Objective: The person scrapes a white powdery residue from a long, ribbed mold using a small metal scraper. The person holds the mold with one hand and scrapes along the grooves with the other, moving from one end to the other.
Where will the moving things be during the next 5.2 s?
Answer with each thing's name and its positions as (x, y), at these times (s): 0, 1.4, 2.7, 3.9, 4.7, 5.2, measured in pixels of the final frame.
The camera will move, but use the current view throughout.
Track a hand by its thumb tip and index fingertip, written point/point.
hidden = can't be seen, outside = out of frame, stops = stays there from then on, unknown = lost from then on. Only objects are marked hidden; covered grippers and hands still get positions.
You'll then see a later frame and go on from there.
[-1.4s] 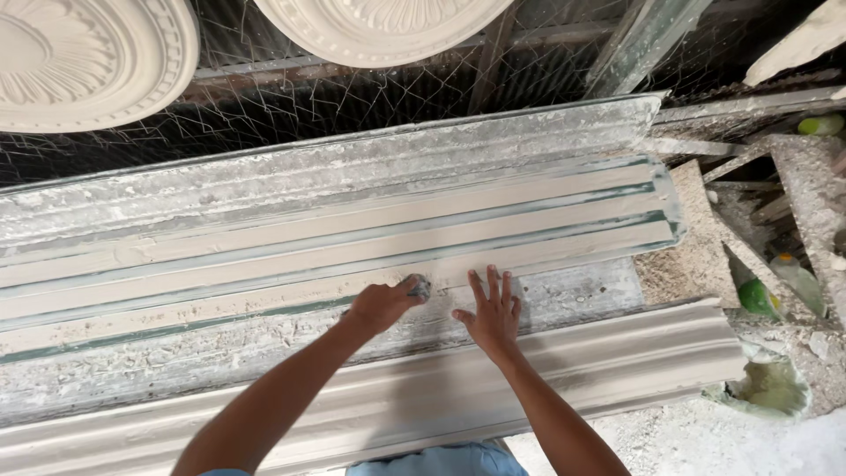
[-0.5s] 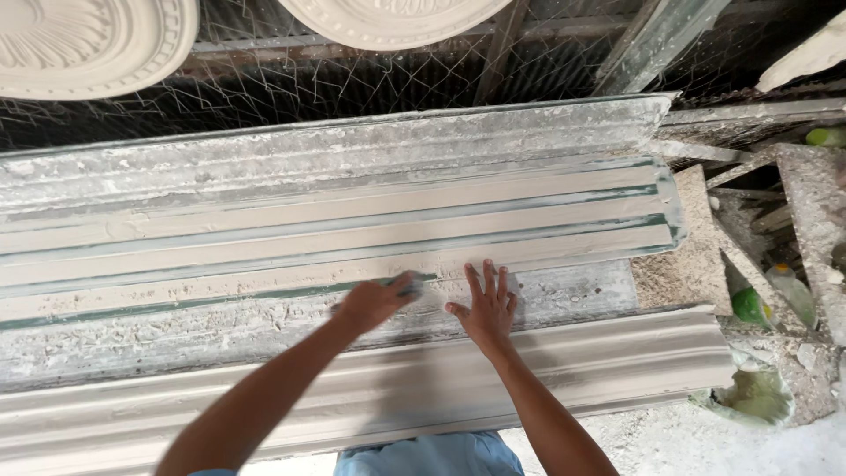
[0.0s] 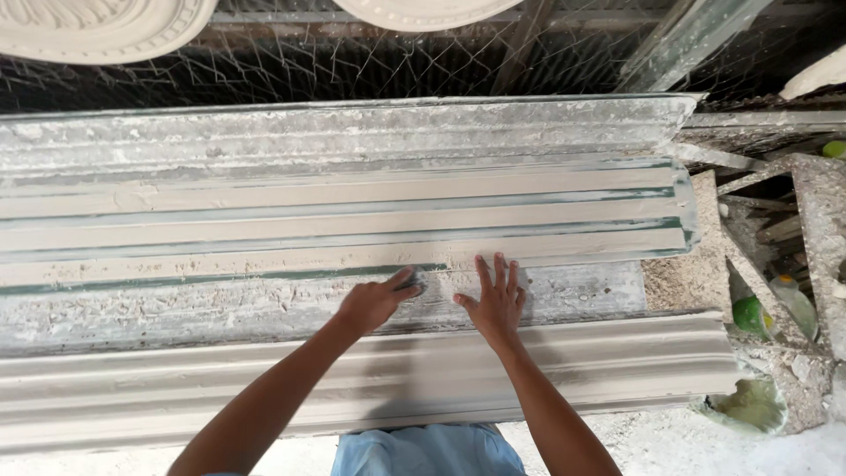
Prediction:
small metal scraper with purple handle: (393, 290) (331, 303) (466, 289) (443, 278) (450, 279) (478, 272)
left hand: (393, 306)/(417, 290) (333, 311)/(345, 293) (472, 293)/(470, 287) (427, 288)/(453, 282) (447, 290)/(469, 284) (462, 288)/(476, 284)
right hand: (455, 299)/(479, 260) (480, 303)/(506, 261) (549, 297)/(570, 254) (552, 295)/(588, 249) stops

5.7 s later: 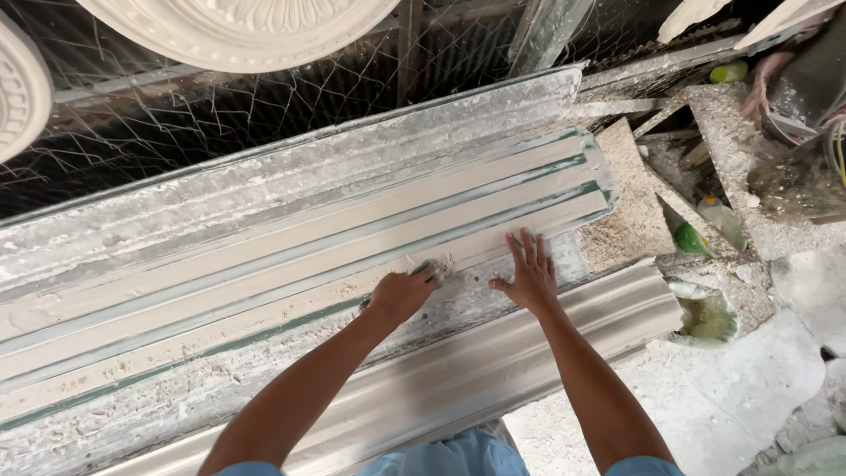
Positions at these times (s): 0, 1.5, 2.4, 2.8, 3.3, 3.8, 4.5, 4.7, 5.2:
small metal scraper with purple handle: (412, 282) (433, 289) (504, 264) (437, 286) (436, 283) (428, 286) (423, 285) (427, 282) (474, 261)
left hand: (411, 294)/(432, 285) (447, 290)/(444, 290) (510, 268)/(505, 269) (437, 301)/(457, 286) (427, 297)/(452, 287) (438, 293)/(459, 283) (415, 297)/(441, 288) (430, 287)/(457, 279) (465, 277)/(486, 270)
right hand: (487, 285)/(508, 232) (507, 321)/(512, 305) (545, 282)/(545, 268) (560, 250)/(575, 217) (552, 260)/(571, 220) stops

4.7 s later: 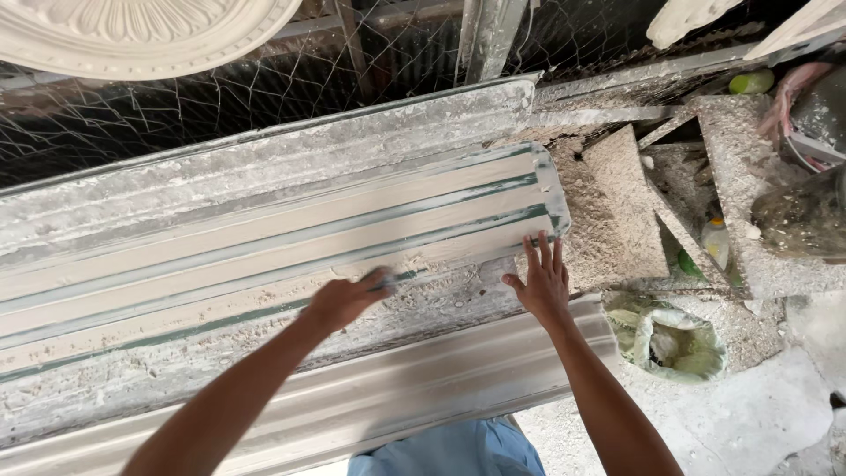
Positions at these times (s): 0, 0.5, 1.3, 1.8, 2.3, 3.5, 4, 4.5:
small metal scraper with purple handle: (365, 290) (416, 273) (395, 281) (423, 276) (447, 267) (447, 270) (444, 269) (475, 267)
left hand: (367, 295)/(397, 290) (404, 288)/(427, 283) (407, 294)/(412, 275) (429, 290)/(442, 275) (432, 280)/(452, 277) (462, 284)/(475, 278) (431, 285)/(452, 280) (467, 282)/(480, 279)

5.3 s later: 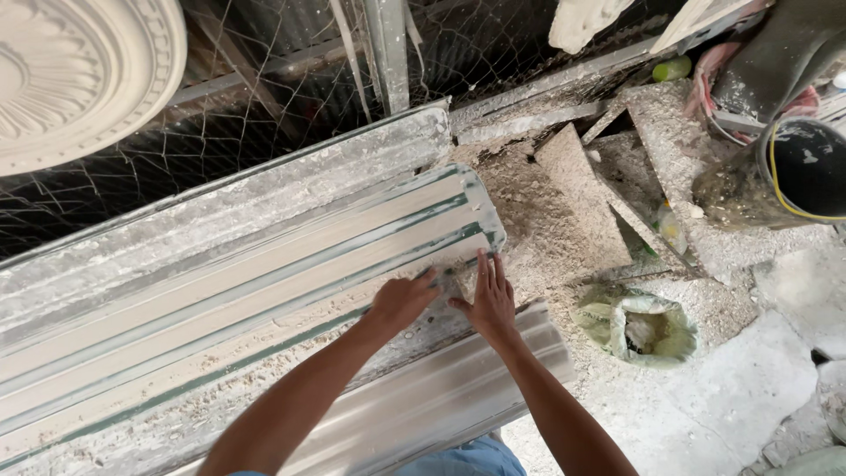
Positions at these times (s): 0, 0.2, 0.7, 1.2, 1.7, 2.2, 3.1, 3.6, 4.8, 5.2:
small metal scraper with purple handle: (418, 287) (420, 288) (467, 269) (476, 265) (413, 302) (341, 351) (474, 289) (490, 299) (500, 278) (496, 267)
left hand: (410, 304)/(428, 296) (422, 300)/(432, 295) (455, 287)/(464, 281) (482, 278)/(494, 272) (413, 310)/(437, 295) (359, 351)/(359, 342) (496, 271)/(494, 273) (491, 274)/(490, 281) (484, 272)/(486, 245) (483, 255)/(483, 231)
right hand: (448, 303)/(482, 250) (448, 304)/(483, 250) (450, 298)/(506, 260) (459, 292)/(476, 272) (453, 299)/(468, 299) (452, 294)/(465, 296) (509, 295)/(513, 285) (476, 327)/(487, 285) (504, 277)/(493, 284) (499, 259)/(490, 272)

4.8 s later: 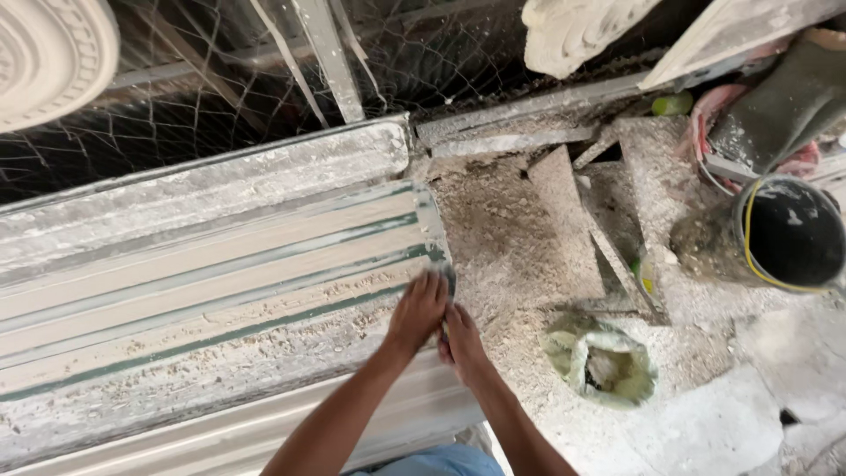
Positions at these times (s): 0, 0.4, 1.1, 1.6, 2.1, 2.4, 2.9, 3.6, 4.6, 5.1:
small metal scraper with purple handle: (447, 301) (445, 289) (436, 244) (434, 239) (453, 286) (441, 245) (447, 261) (450, 282) (453, 283) (492, 275)
left hand: (433, 292)/(440, 265) (435, 275)/(438, 251) (426, 256)/(428, 227) (425, 233)/(426, 208) (439, 279)/(444, 256) (431, 242)/(435, 216) (437, 257)/(441, 236) (438, 292)/(445, 269) (447, 270)/(451, 246) (392, 233)/(387, 208)
right hand: (449, 301)/(438, 306) (448, 282)/(439, 293) (437, 246)/(428, 256) (437, 243)/(428, 252) (457, 292)/(445, 294) (445, 247)/(433, 254) (450, 265)/(437, 269) (452, 292)/(444, 300) (457, 280)/(446, 287) (494, 291)/(495, 283)

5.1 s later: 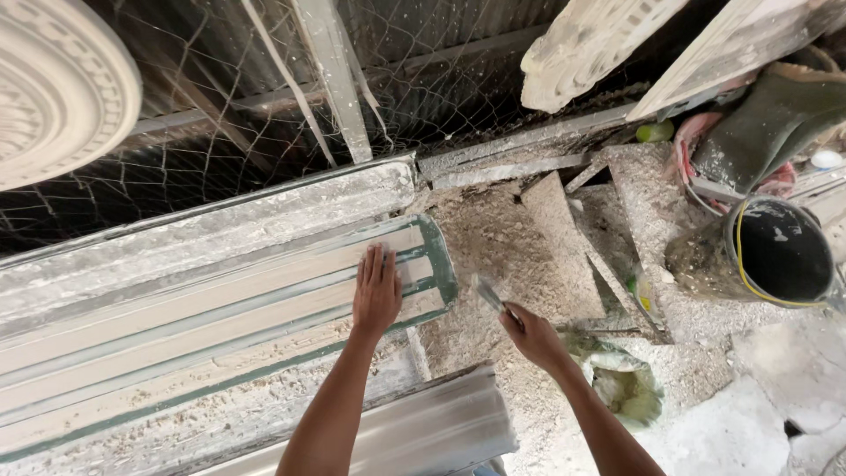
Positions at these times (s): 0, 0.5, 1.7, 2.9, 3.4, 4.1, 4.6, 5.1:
small metal scraper with purple handle: (500, 304) (479, 284) (489, 279) (466, 315) (475, 321) (497, 359) outside outside
left hand: (401, 268)/(395, 243) (398, 278)/(391, 255) (397, 278)/(390, 253) (398, 277)/(392, 252) (399, 277)/(392, 250) (350, 318)/(350, 294) outside outside
right hand: (503, 319)/(503, 311) (484, 295)/(481, 285) (478, 300)/(473, 301) (467, 317)/(458, 324) (472, 328)/(465, 336) (487, 376)/(485, 382) outside outside

